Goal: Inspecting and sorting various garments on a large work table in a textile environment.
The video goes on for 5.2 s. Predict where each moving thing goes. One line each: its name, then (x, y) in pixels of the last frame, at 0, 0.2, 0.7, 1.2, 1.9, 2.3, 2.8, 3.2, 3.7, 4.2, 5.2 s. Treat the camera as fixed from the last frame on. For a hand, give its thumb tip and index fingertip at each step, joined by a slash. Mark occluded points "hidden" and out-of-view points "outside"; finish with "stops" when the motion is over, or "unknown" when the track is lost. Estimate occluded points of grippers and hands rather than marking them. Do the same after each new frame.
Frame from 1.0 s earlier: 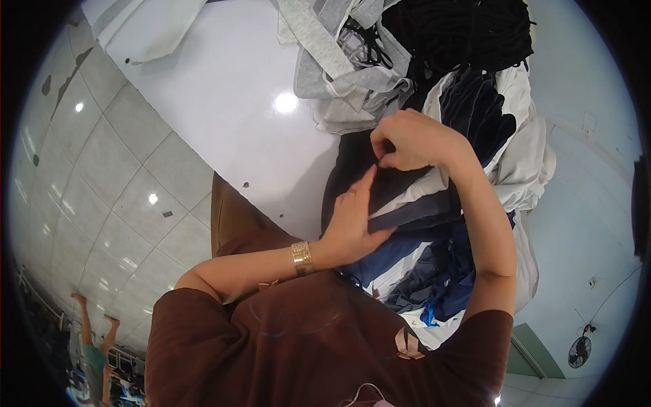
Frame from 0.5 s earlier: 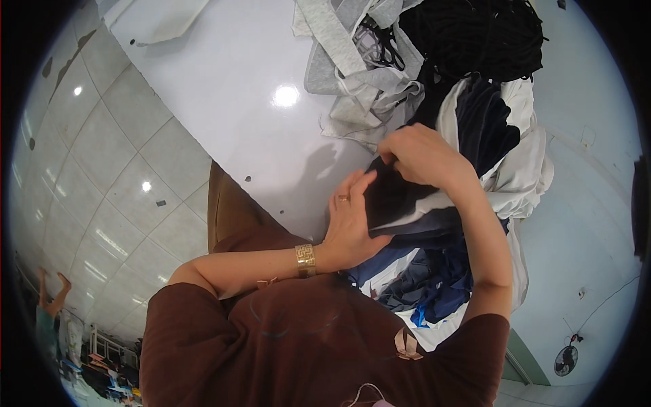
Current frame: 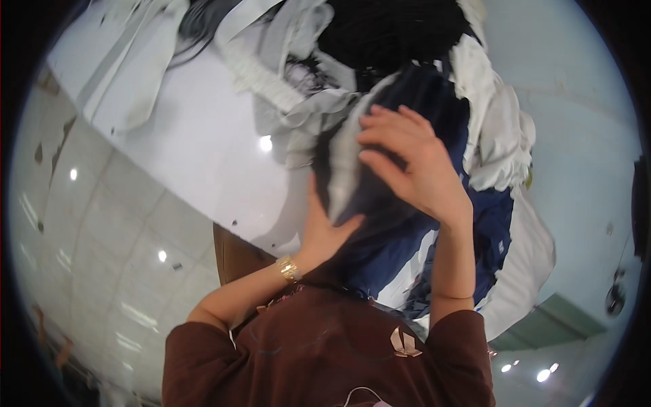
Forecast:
stack of navy, grey and black shorts: (387, 183) (395, 180) (408, 183) (389, 190) (457, 168) stops
navy shorts: hidden hidden hidden hidden (492, 232) (503, 254) (522, 296) (448, 275) (389, 265) (383, 262) (387, 237)
navy shorts: hidden hidden hidden hidden hidden (502, 260) (521, 303) (453, 285) (393, 276) (384, 281) (414, 303)
left hand: (359, 222)/(316, 178) (360, 224)/(335, 179) (403, 252)/(402, 201) (311, 201)/(264, 168) (380, 201)/(393, 180) (458, 261)/(473, 244) (525, 260)/(543, 247) (481, 249)/(489, 246) (429, 246)/(422, 240) (395, 256)/(381, 245) (392, 225)/(407, 217)
right hand: (371, 159)/(372, 144) (427, 160)/(433, 141) (452, 184)/(453, 168) (428, 221)/(450, 195) (476, 249)/(486, 248) (528, 267)/(531, 266) (568, 328)/(568, 327) (495, 265)/(499, 262) (407, 239)/(415, 233) (397, 276)/(402, 274) (440, 308)/(450, 307)

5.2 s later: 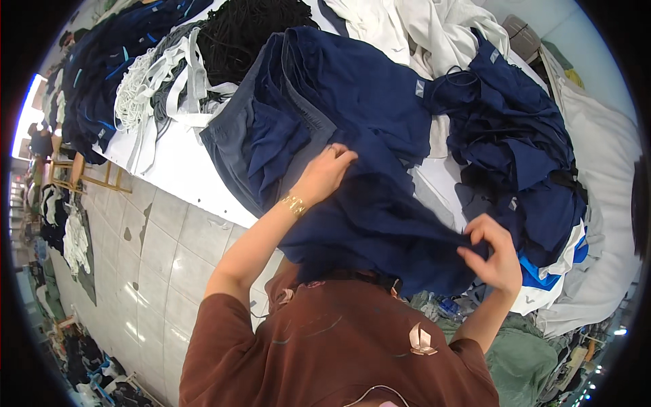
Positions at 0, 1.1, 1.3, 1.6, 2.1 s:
navy shorts: (351, 183) (321, 128) (326, 130) (320, 129) (320, 129)
navy shorts: (402, 249) (387, 247) (393, 249) (412, 254) (335, 131)
left hand: (345, 166)/(353, 150) (260, 127)/(258, 107) (278, 119)/(268, 89) (364, 226)/(364, 203) (251, 136)/(239, 130)
right hand: (465, 252)/(480, 242) (473, 266)/(478, 242) (477, 262)/(485, 229) (518, 248)/(542, 199) (343, 26)/(341, 10)

